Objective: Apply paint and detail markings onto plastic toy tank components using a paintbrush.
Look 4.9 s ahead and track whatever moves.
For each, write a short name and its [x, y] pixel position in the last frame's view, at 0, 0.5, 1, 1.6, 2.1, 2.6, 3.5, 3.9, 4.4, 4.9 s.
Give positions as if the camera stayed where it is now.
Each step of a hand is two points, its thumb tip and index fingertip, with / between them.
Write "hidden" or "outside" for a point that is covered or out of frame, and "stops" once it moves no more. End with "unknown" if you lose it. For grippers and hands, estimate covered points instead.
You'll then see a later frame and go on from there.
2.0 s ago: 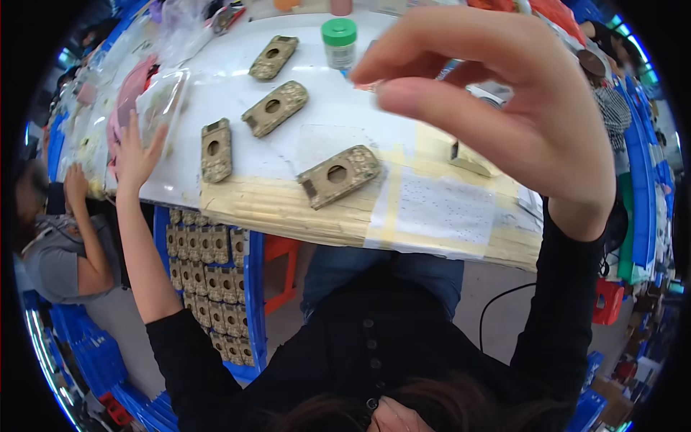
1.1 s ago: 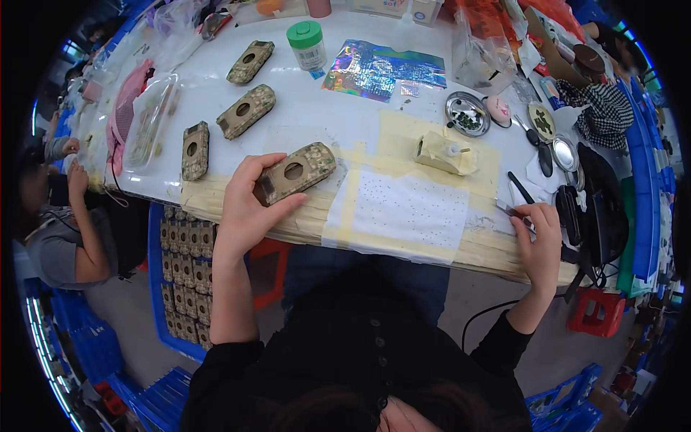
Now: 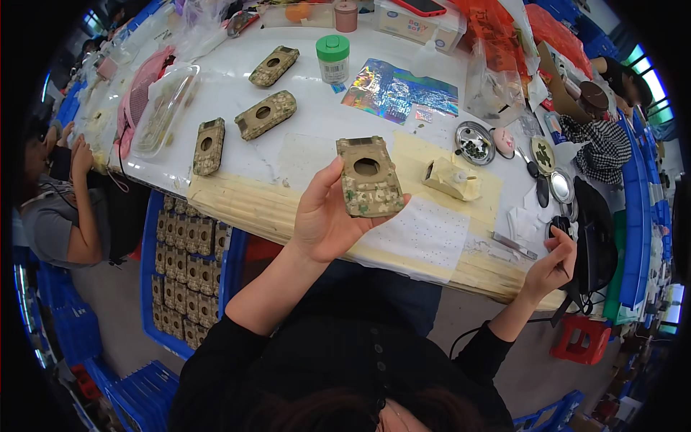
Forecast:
camouflage toy tank hull: [369, 176] [375, 175] [378, 181] [383, 185] [381, 183] [385, 191] hidden hidden [391, 210] [363, 201]
black tweezers: [555, 234] [529, 258] [498, 219] [475, 250] [497, 219] [497, 217] [472, 245] [471, 243] [511, 235] [488, 206]
thin wooden applicator stick: [470, 178] [470, 178] [472, 177] [468, 179] [472, 177] [475, 176] [430, 208] [429, 208] [487, 186] [469, 173]
left hand: [333, 157]/[381, 144] [337, 157]/[386, 159] [346, 160]/[382, 163] [355, 166]/[384, 165] [347, 160]/[384, 164] [350, 169]/[391, 174] unknown
right hand: [571, 244]/[555, 228] [531, 217]/[529, 227] [481, 184]/[489, 176] [452, 232]/[467, 193] [481, 183]/[487, 174] [483, 180]/[490, 178] [440, 202]/[442, 202] [437, 202]/[439, 202] [499, 183]/[496, 183] [471, 177]/[484, 163]

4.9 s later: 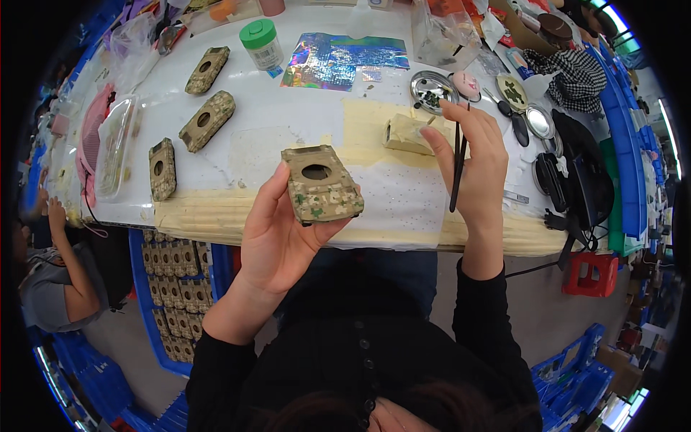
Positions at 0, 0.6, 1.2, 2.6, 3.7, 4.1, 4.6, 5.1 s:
camouflage toy tank hull: [321, 184] [309, 191] [312, 191] [308, 193] [342, 195] [355, 195] [356, 192] hidden
black tweezers: [459, 157] [473, 205] [464, 197] [462, 195] [450, 198] [448, 200] stops
right hand: [437, 129]/[447, 110] [440, 209]/[437, 197] [435, 198]/[435, 199] [434, 195]/[433, 198] [390, 207]/[389, 196] [388, 208]/[388, 197] [388, 205]/[389, 193] [387, 207]/[387, 191]

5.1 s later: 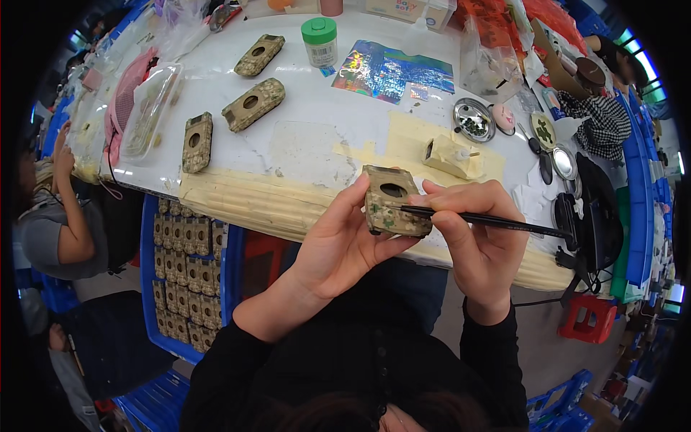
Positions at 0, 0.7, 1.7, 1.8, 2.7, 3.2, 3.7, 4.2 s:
black tweezers: [483, 219] [480, 219] [535, 202] [534, 202] [526, 215] [477, 212] stops
thin wooden applicator stick: [473, 154] [473, 154] [473, 154] [473, 154] [495, 183] [434, 196] stops
right hand: [430, 217]/[433, 203] [426, 216]/[429, 202] [516, 191]/[511, 178] [517, 174]/[515, 168] [490, 184]/[500, 173] [435, 196]/[440, 189] stops

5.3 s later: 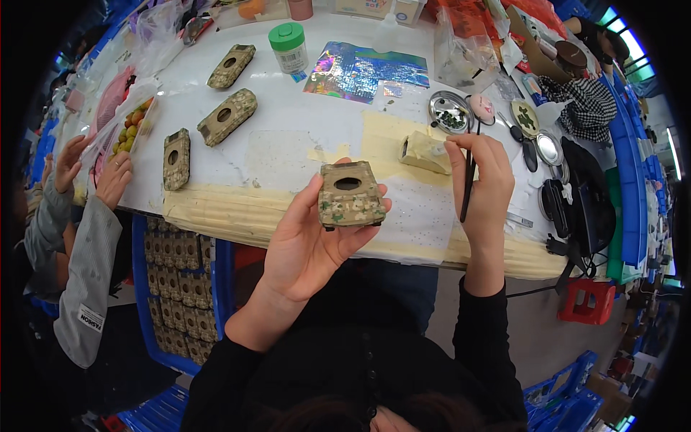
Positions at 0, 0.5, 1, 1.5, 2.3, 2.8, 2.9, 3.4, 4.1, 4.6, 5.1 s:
camouflage toy tank hull: [351, 193] [353, 190] [356, 194] [357, 196] [355, 195] [362, 200] [364, 201] [371, 206] [398, 231] [393, 228] [391, 222]
black tweezers: [470, 173] [485, 244] [480, 238] [479, 239] [479, 238] [479, 238] [479, 238] [494, 231] [486, 216] [479, 221] [476, 225]
right hand: [452, 146]/[459, 138] [458, 242]/[462, 228] [454, 235]/[454, 234] [454, 235]/[452, 235] [455, 234]/[453, 234] [455, 234]/[453, 234] [455, 234]/[453, 234] [473, 228]/[471, 225] [457, 220]/[453, 213] [440, 227]/[442, 220] [449, 226]/[445, 211]

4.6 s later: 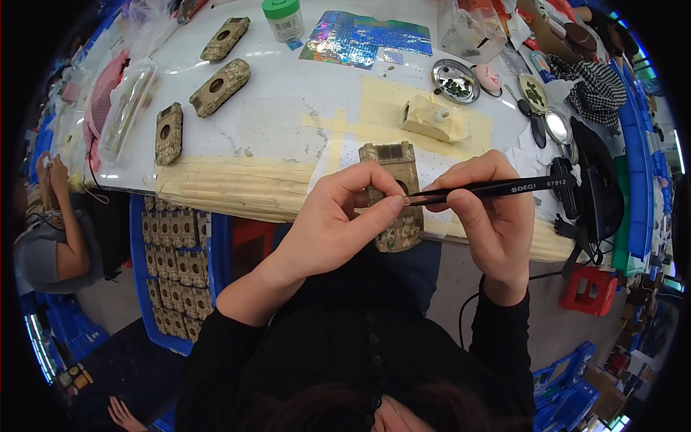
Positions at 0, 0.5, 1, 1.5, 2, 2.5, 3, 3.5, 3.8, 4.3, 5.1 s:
black tweezers: [488, 189] [485, 194] [488, 200] [489, 199] [489, 199] [495, 222] [493, 231] [490, 234] [491, 233] [491, 230] [491, 226]
left hand: [400, 204]/[399, 202] [393, 191]/[393, 193] [394, 197]/[396, 197] unknown
right hand: [445, 194]/[447, 187] [454, 192]/[450, 177] [459, 199]/[450, 184] unknown

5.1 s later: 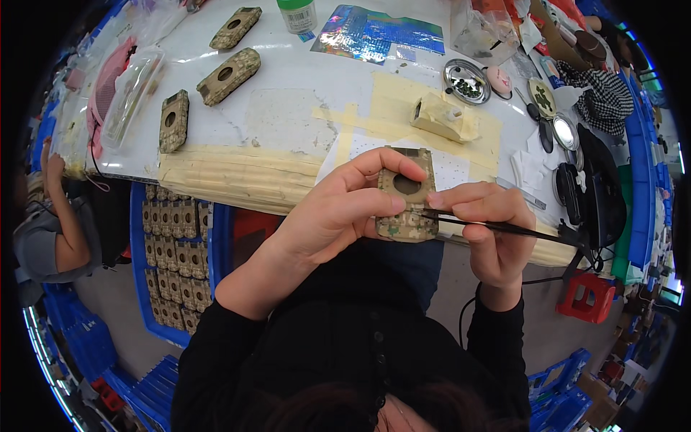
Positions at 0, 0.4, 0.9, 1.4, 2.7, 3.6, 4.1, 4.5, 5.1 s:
camouflage toy tank hull: [407, 193] [407, 194] [407, 193] [407, 192] [286, 141] [282, 133] stops
black tweezers: [501, 227] [500, 227] [499, 228] [498, 221] [530, 183] stops
small jar with green lid: [298, 13] [298, 13] [298, 13] [298, 13] hidden hidden [271, 278] [278, 242] [293, 252]
left hand: [398, 202]/[416, 174] [399, 201]/[415, 175] [397, 203]/[413, 175] [404, 196]/[417, 173] [285, 148]/[265, 90] [223, 144]/[192, 112] [255, 327]/[239, 247] [285, 262]/[269, 237] [303, 267]/[298, 242]
right hand: [453, 231]/[458, 213] [459, 233]/[460, 211] [453, 232]/[457, 211] [456, 224]/[459, 207] [534, 190]/[536, 181] [266, 21]/outside [268, 297]/[270, 253] [298, 223]/[291, 221] [307, 231]/[295, 233]

